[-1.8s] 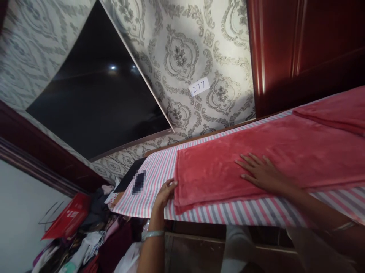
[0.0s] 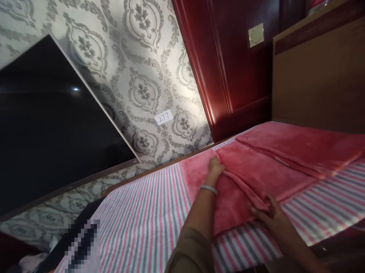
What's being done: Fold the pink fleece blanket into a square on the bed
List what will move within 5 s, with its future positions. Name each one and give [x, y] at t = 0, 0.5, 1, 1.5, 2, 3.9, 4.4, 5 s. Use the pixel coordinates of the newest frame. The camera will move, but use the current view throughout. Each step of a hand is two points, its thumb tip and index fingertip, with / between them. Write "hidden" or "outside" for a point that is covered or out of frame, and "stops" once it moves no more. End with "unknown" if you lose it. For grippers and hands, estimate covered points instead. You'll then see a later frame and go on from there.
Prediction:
pink fleece blanket: [265, 168] [265, 168] [264, 170] [265, 171] [264, 169] [228, 192] [228, 188] [228, 188]
left hand: [220, 165]/[218, 157] [224, 157]/[223, 153] [207, 152]/[206, 153] [213, 147]/[213, 147] [210, 150]/[207, 148] [156, 186]/[153, 189] [176, 198]/[170, 187] [195, 252]/[189, 221]
right hand: [248, 204]/[258, 189] [262, 186]/[261, 180] [262, 181]/[259, 179] [269, 181]/[264, 177] [275, 182]/[272, 180] [177, 266]/[166, 250] [199, 210]/[196, 191] [206, 202]/[200, 186]

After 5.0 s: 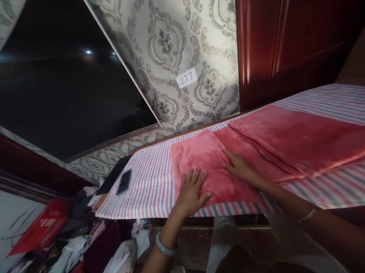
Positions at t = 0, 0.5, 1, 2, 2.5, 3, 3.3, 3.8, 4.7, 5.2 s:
left hand: [212, 194]/[207, 174] [198, 168]/[195, 157] [196, 165]/[191, 156] [192, 150]/[185, 146] [191, 150]/[184, 145] [191, 149]/[184, 144] [190, 149]/[184, 144] [241, 124]/[238, 116] [245, 125]/[241, 124] [179, 156]/[173, 152]
right hand: [224, 162]/[220, 149] [215, 152]/[210, 142] [206, 141]/[206, 139] [204, 135]/[204, 127] [205, 144]/[204, 138] [262, 150]/[261, 141] [267, 152]/[260, 147] [261, 153]/[256, 140] [259, 163]/[252, 149] [264, 161]/[257, 149]

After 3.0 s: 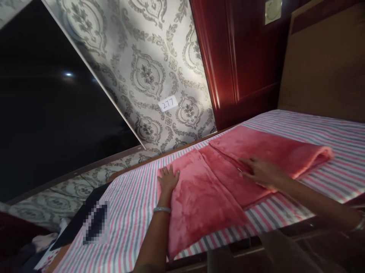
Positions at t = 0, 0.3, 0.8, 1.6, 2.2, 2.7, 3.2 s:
left hand: [177, 171]/[171, 166] [177, 171]/[171, 166] [221, 144]/[217, 137] [224, 145]/[220, 143] [166, 181]/[160, 176] [166, 197]/[154, 191] [162, 188]/[157, 184]
right hand: [242, 168]/[240, 159] [246, 169]/[239, 165] [241, 170]/[235, 158] [242, 181]/[234, 167] [245, 178]/[237, 166] [218, 224]/[206, 199] [208, 224]/[185, 202]

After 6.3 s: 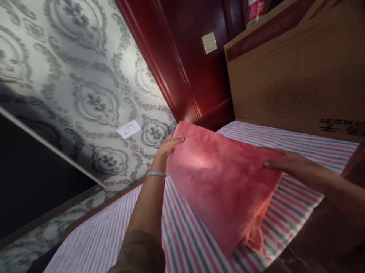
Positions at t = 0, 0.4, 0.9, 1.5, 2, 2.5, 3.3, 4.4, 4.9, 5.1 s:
pink fleece blanket: [220, 178] [181, 178] [189, 222] [183, 229] [184, 231] [178, 244] stops
right hand: [260, 162]/[253, 152] [210, 135]/[205, 119] [246, 235]/[228, 222] [240, 239]/[228, 216] [247, 245]/[231, 231] [176, 184]/[173, 169] [191, 187]/[192, 175] [202, 232]/[195, 213] [225, 242]/[214, 218] [237, 246]/[223, 221]

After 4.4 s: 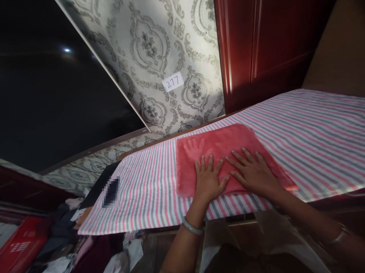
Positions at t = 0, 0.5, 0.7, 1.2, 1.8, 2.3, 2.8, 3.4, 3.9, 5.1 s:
pink fleece blanket: [224, 159] [224, 159] [221, 161] [222, 162] [225, 160] [224, 162] [223, 160] [229, 155] [225, 167] [218, 171]
left hand: [228, 177]/[222, 160] [189, 186]/[184, 173] [182, 188]/[178, 177] [180, 171]/[176, 167] [182, 173]/[177, 168] [182, 179]/[174, 173] [186, 198]/[186, 182] [170, 175]/[172, 164] [162, 131]/[161, 129] [203, 152]/[197, 145]
right hand: [231, 170]/[225, 158] [252, 179]/[244, 164] [264, 183]/[254, 167] [267, 163]/[265, 155] [266, 164]/[265, 152] [267, 167]/[268, 155] [272, 191]/[259, 171] [282, 152]/[268, 140] [240, 103]/[236, 103] [212, 146]/[209, 140]

